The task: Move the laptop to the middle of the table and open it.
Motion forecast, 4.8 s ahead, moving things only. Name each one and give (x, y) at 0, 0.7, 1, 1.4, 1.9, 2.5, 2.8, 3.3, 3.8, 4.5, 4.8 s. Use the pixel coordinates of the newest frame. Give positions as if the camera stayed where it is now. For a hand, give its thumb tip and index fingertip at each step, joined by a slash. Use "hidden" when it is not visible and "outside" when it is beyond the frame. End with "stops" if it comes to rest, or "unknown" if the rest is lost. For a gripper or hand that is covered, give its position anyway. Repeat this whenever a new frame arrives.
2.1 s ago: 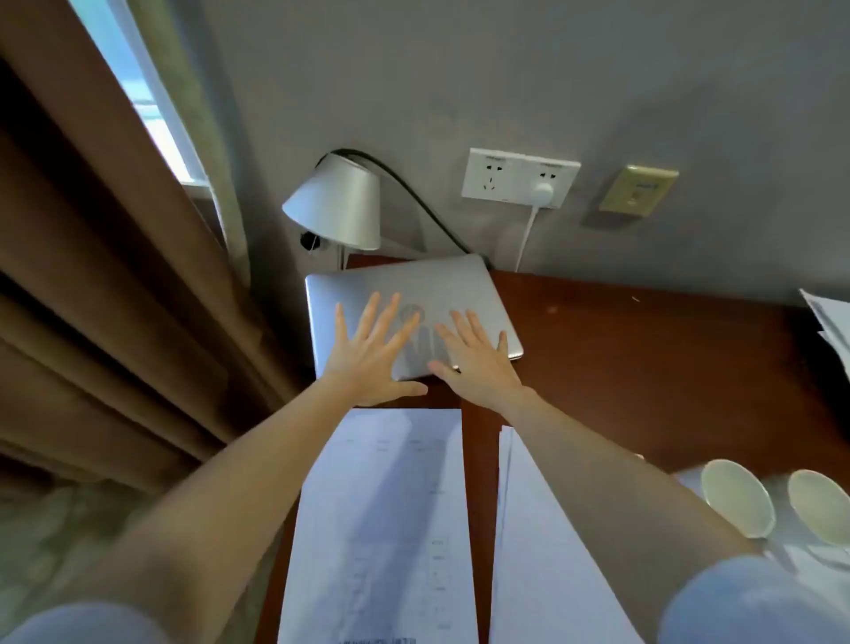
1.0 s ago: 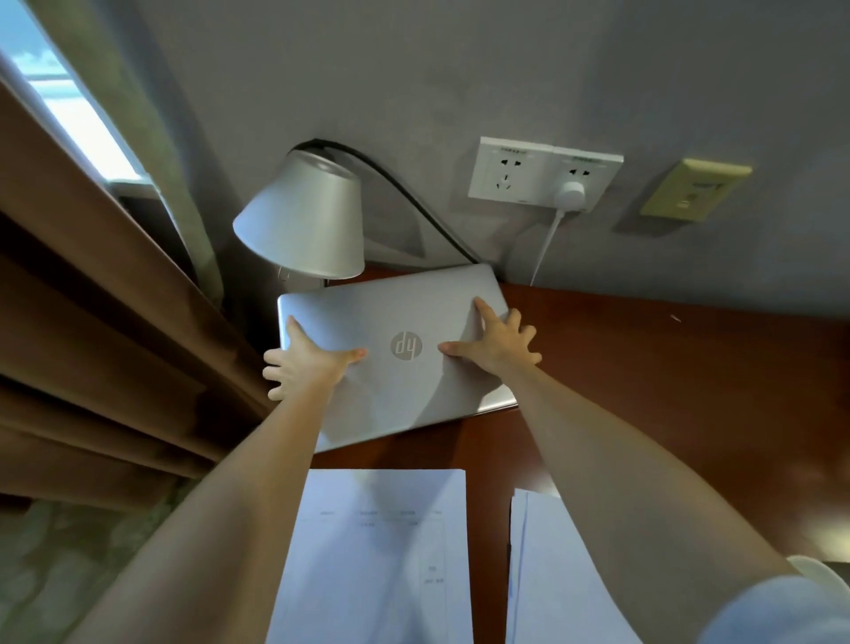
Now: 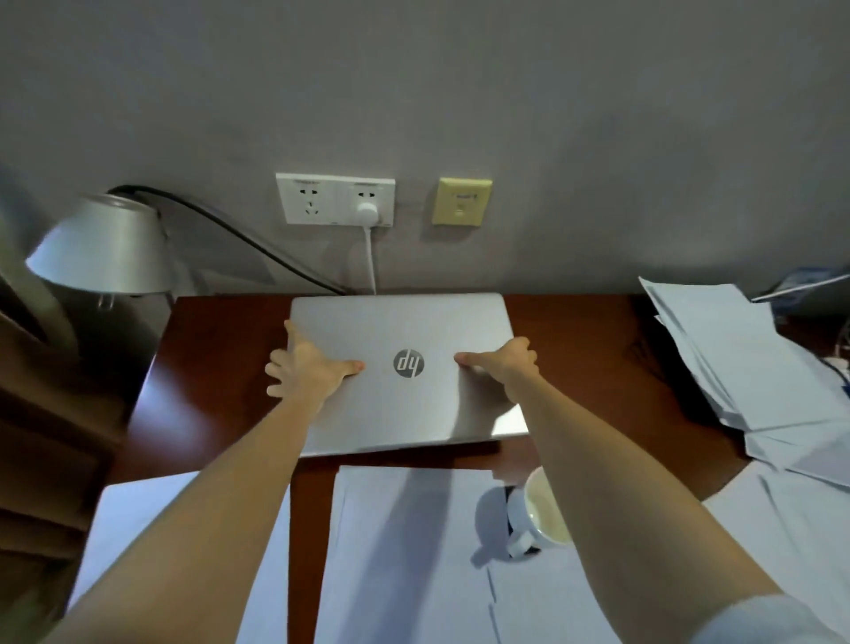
silver HP laptop: (409, 370) (475, 378) (469, 379) (470, 385) (471, 390) (474, 384) (479, 386) (481, 389) (480, 355) (472, 339) (472, 337)
left hand: (364, 364)/(284, 320) (433, 372)/(379, 329) (429, 375)/(374, 337) (430, 383)/(372, 346) (434, 390)/(371, 354) (417, 403)/(372, 386) (362, 388)/(365, 399) (343, 393)/(360, 407) (444, 446)/(380, 407) stops
right hand: (453, 353)/(514, 349) (518, 377)/(559, 366) (509, 372)/(552, 362) (507, 376)/(555, 369) (502, 384)/(560, 366) (490, 458)/(448, 400) (496, 457)/(457, 409) (507, 388)/(477, 370) (505, 243)/(506, 244) (491, 223)/(485, 201) (483, 248)/(485, 206)

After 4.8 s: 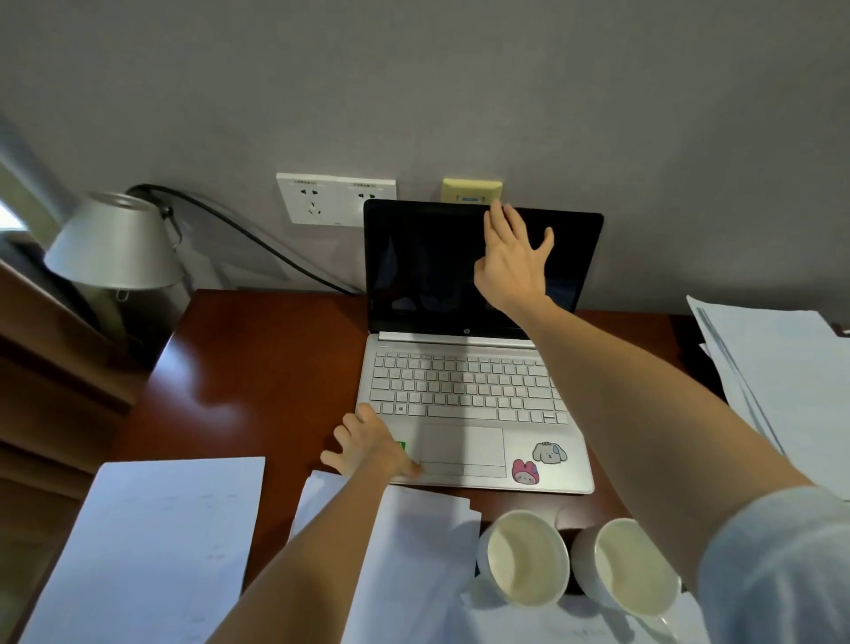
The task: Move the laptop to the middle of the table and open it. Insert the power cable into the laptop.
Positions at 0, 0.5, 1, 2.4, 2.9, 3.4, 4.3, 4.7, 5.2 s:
silver HP laptop: (471, 352) (471, 351) (469, 350) (469, 350) (469, 350) (463, 351) (449, 349) (442, 349) (442, 349)
black laptop power cable with adapter and plug: hidden hidden hidden (662, 382) (587, 360) (582, 361) (582, 373) (583, 376) (608, 407)
left hand: (424, 468)/(364, 413) (422, 468)/(365, 409) (423, 468)/(376, 419) (570, 438)/(558, 356) (564, 433)/(554, 350) (564, 434)/(556, 350) (565, 435)/(554, 351) (565, 435)/(554, 350) (561, 427)/(553, 358)
right hand: (485, 257)/(491, 210) (483, 270)/(481, 210) (571, 390)/(558, 377) (649, 375)/(654, 368) (585, 350)/(587, 352) (582, 352)/(580, 355) (592, 351)/(575, 360) (584, 353)/(575, 361) (672, 340)/(663, 325)

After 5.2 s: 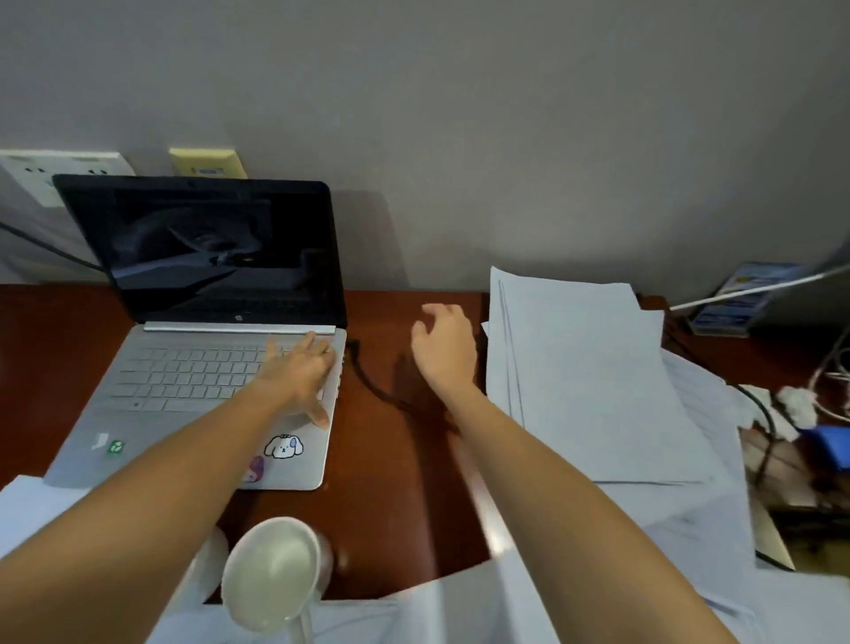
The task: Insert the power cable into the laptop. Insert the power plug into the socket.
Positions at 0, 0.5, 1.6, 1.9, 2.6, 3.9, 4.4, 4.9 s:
black laptop power cable with adapter and plug: (382, 394) (382, 394) (382, 394) (605, 358) (617, 391) outside outside outside
stack of blank white sheets: (587, 378) (569, 379) (335, 371) stops
printed text document: hidden hidden (590, 430) (480, 393) (791, 316) stops
left hand: (326, 418)/(334, 344) (502, 372)/(465, 349) (541, 385)/(535, 380) (399, 361)/(387, 354) (492, 347)/(494, 337) outside outside outside
right hand: (423, 318)/(427, 303) (622, 380)/(652, 374) (666, 367)/(675, 376) (564, 357)/(569, 360) (420, 252)/(439, 218) outside outside outside

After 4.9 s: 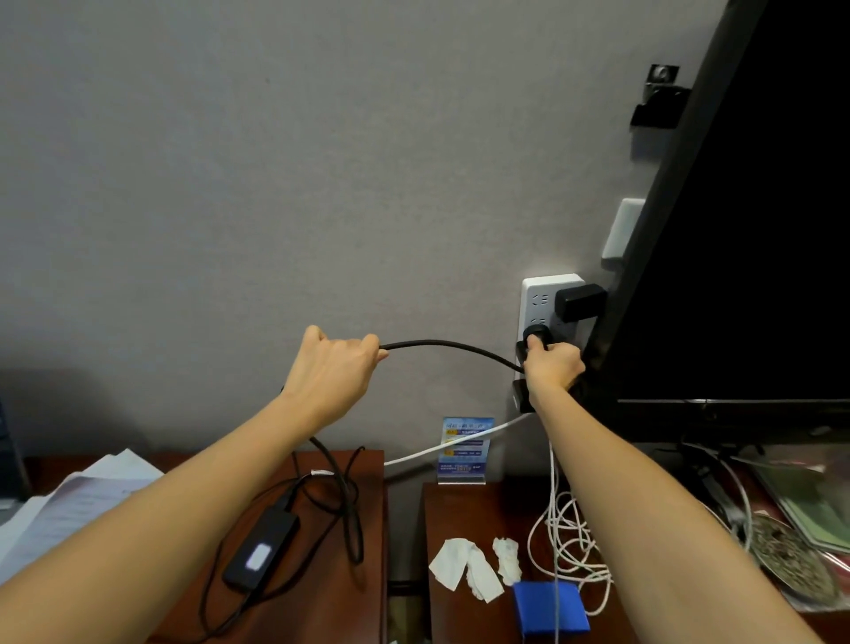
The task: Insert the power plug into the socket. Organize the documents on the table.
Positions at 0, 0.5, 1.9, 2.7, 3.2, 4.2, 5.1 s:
black laptop power cable with adapter and plug: (414, 343) (417, 346) (421, 343) (393, 401) (372, 431) (342, 520) outside
left hand: (382, 346)/(357, 360) (385, 349)/(362, 363) (390, 351)/(375, 357) (362, 422)/(352, 413) (348, 461)/(328, 452) (333, 508)/(331, 483) outside
right hand: (535, 337)/(535, 353) (537, 334)/(543, 343) (533, 324)/(548, 332) (534, 329)/(544, 336) (552, 353)/(548, 347) (429, 385)/(424, 407) outside

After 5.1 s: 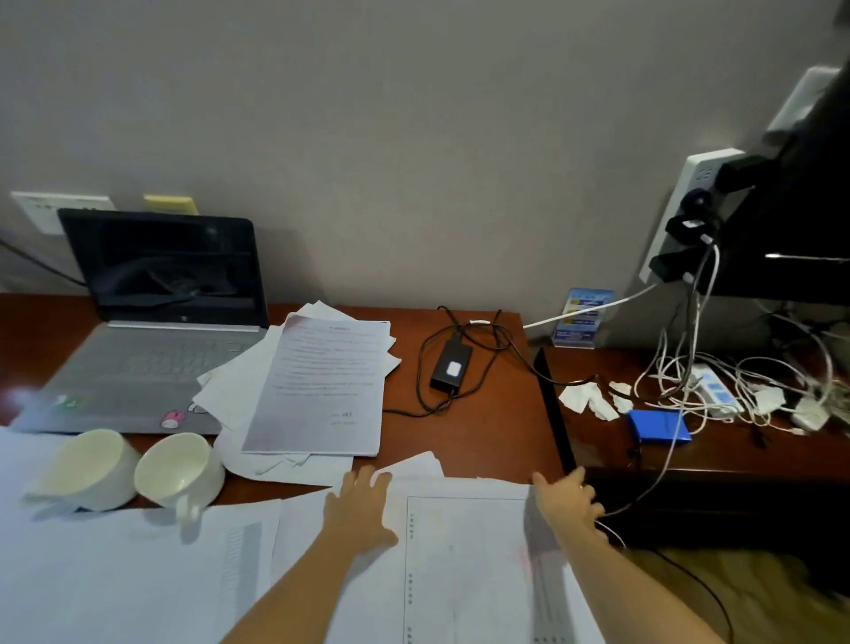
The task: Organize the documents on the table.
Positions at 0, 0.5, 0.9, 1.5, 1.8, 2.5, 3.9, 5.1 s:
stack of documents with red stamp: (471, 564) (456, 564) (456, 528) (369, 514) (347, 597) (357, 585) (361, 534) (316, 384)
left hand: (395, 535)/(386, 474) (397, 530)/(386, 466) (384, 525)/(375, 472) (329, 460)/(328, 455) (307, 540)/(299, 532) (318, 540)/(305, 516) (347, 489)/(319, 439) (268, 353)/(248, 335)
right hand: (536, 473)/(584, 471) (554, 496)/(545, 488) (540, 415)/(539, 423) (444, 368)/(446, 368) (439, 496)/(451, 491) (430, 517)/(447, 519) (436, 465)/(421, 448) (383, 404)/(397, 409)

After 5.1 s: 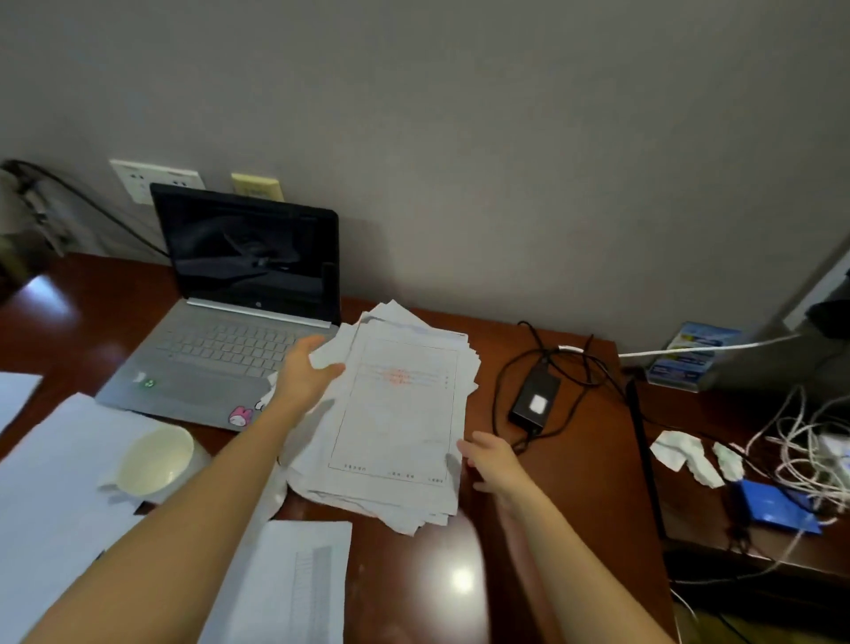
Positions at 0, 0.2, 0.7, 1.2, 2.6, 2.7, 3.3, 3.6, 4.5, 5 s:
stack of blank white sheets: (299, 432) (299, 432) (447, 364) (395, 409) (447, 442) (455, 447) (422, 525) outside (449, 573) outside
stack of documents with red stamp: (394, 418) (395, 413) (373, 402) (396, 412) (442, 441) (448, 445) (435, 465) (418, 512) (452, 501) (447, 583)
left hand: (341, 364)/(322, 340) (342, 375)/(323, 349) (305, 373)/(297, 376) (344, 408)/(339, 417) unknown
right hand: (459, 442)/(471, 444) (457, 431)/(456, 435) (432, 420)/(422, 426) (438, 418)/(435, 402) unknown

